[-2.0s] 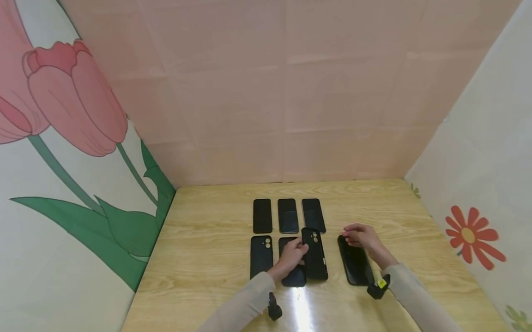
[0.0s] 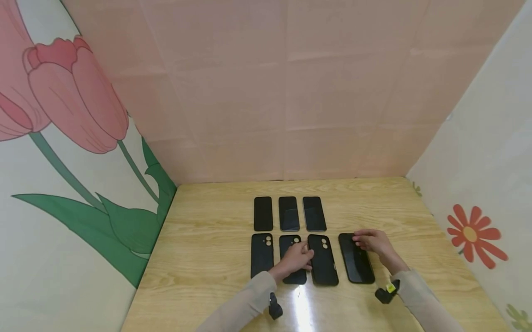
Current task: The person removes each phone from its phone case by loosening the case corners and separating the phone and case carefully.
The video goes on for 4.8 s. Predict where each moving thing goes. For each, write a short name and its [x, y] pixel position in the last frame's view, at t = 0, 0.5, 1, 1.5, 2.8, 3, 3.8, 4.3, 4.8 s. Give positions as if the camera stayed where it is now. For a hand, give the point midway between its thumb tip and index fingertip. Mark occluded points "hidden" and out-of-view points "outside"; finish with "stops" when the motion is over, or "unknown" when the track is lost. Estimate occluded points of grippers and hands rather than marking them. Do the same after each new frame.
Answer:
silver-edged black smartphone: [356, 258] [356, 258] [356, 258] [356, 258] [355, 258] [354, 257] [342, 245] [323, 246] [309, 244]
black phone case: [356, 258] [356, 258] [356, 258] [356, 258] [355, 258] [354, 257] [342, 245] [323, 246] [309, 244]
left hand: [321, 247] [319, 247] [320, 252] [319, 253] [315, 253] [316, 253] [316, 251] [317, 244] [312, 237]
right hand: [368, 236] [369, 237] [372, 239] [370, 245] [369, 240] [369, 236] [356, 225] [338, 226] [323, 224]

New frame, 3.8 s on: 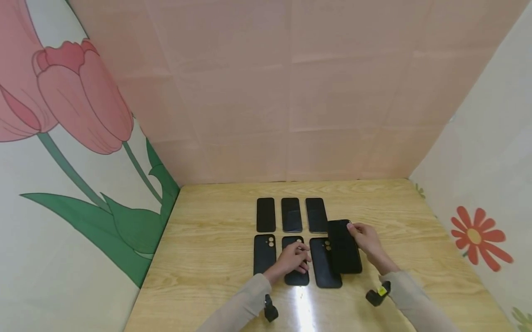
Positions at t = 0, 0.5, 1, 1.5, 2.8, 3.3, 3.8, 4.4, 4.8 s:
silver-edged black smartphone: [344, 246] [325, 247] [311, 245] [306, 242] [301, 244] [300, 246] stops
black phone case: [344, 246] [325, 247] [311, 245] [306, 242] [301, 244] [300, 246] stops
left hand: [318, 252] [319, 246] [315, 238] [310, 237] [306, 237] stops
right hand: [358, 227] [340, 227] [326, 225] [323, 224] [317, 226] stops

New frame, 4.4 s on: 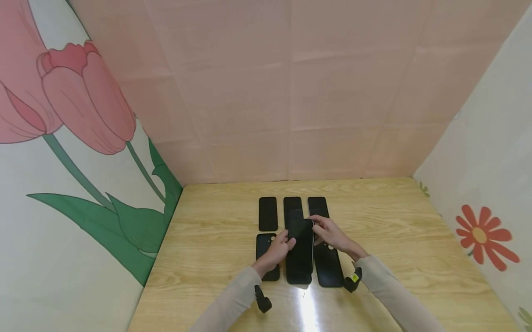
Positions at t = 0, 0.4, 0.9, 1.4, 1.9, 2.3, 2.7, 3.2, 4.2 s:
silver-edged black smartphone: [301, 247] [300, 248] [297, 246] [298, 246] [296, 243] [293, 237] [291, 230] stops
black phone case: [301, 247] [300, 248] [297, 246] [298, 246] [296, 243] [293, 237] [291, 230] stops
left hand: [306, 236] [305, 236] [304, 236] [304, 234] [302, 237] [298, 232] [295, 227] [304, 230] [299, 227]
right hand: [318, 224] [317, 224] [316, 226] [315, 225] [316, 223] [313, 231] [311, 234] [319, 232] [318, 235]

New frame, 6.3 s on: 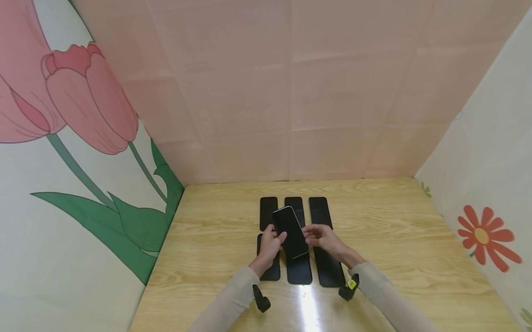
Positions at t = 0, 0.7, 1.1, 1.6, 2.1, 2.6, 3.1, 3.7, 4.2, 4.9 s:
silver-edged black smartphone: [290, 232] [292, 232] [291, 232] [290, 232] [290, 232] [292, 233] [298, 232] [311, 225] [325, 215] [342, 211]
right hand: [314, 236] [316, 236] [315, 235] [314, 236] [314, 236] [315, 236] [323, 236] [334, 229] [348, 221] [364, 218]

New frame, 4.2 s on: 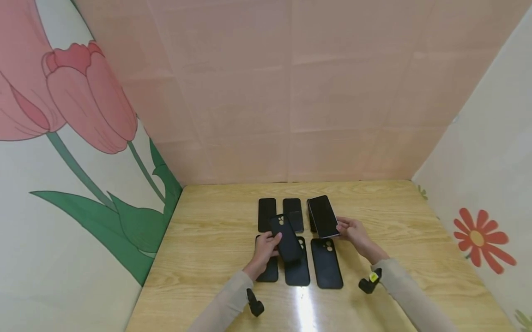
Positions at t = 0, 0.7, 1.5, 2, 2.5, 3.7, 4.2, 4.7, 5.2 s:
silver-edged black smartphone: [323, 217] [340, 212] [345, 213] stops
black phone case: [286, 238] [285, 239] [287, 243] [288, 244] [289, 245] [304, 243] [323, 244] [340, 254] [352, 261]
left hand: [288, 233] [286, 233] [292, 237] [293, 240] [294, 240] [307, 238] [325, 242] [342, 247] [353, 255]
right hand: [346, 222] [362, 220] [365, 220] [369, 220] [371, 218] [367, 221] [380, 223] [389, 226] [389, 226]

